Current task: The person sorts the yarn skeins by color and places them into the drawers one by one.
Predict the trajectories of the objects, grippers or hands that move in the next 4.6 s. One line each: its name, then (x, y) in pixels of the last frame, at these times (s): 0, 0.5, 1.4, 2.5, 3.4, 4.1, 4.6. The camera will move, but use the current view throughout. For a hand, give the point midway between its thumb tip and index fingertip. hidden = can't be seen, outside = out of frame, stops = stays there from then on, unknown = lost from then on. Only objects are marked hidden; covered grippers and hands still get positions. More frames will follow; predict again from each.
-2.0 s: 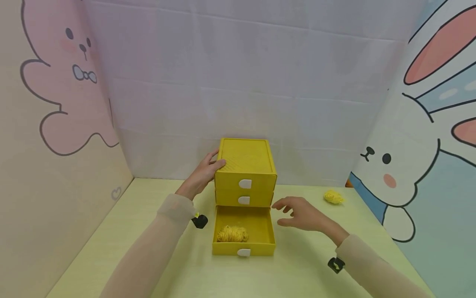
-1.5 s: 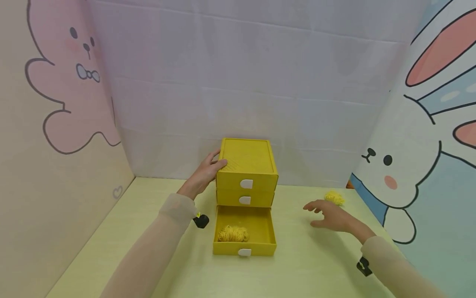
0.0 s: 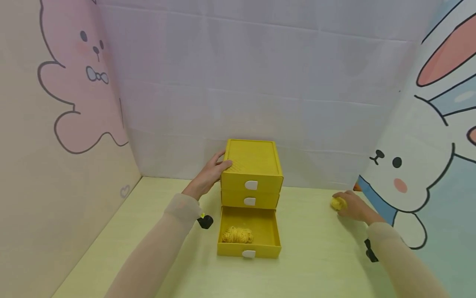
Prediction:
yellow yarn skein: (338, 204) (331, 210) (306, 216) (260, 228) (255, 234) stops
right hand: (335, 206) (327, 212) (300, 217) (256, 230) (247, 234) (272, 224) (282, 236)

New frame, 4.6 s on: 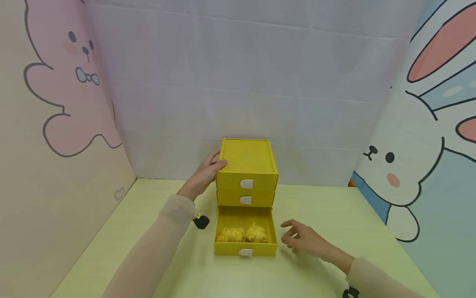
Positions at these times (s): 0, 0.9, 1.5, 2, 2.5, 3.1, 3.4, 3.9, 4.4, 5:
yellow yarn skein: (257, 234) (257, 234) (257, 234) (257, 234) (255, 227) (255, 219) (254, 215) (254, 211) hidden hidden
yellow drawer with white handle: (245, 235) (245, 235) (245, 235) (244, 234) (244, 229) (245, 224) (245, 220) (244, 216) (244, 214) (244, 212)
right hand: (280, 233) (268, 260) (245, 256) (240, 253) (241, 247) (242, 237) (242, 232) (241, 225) (241, 219) (241, 217)

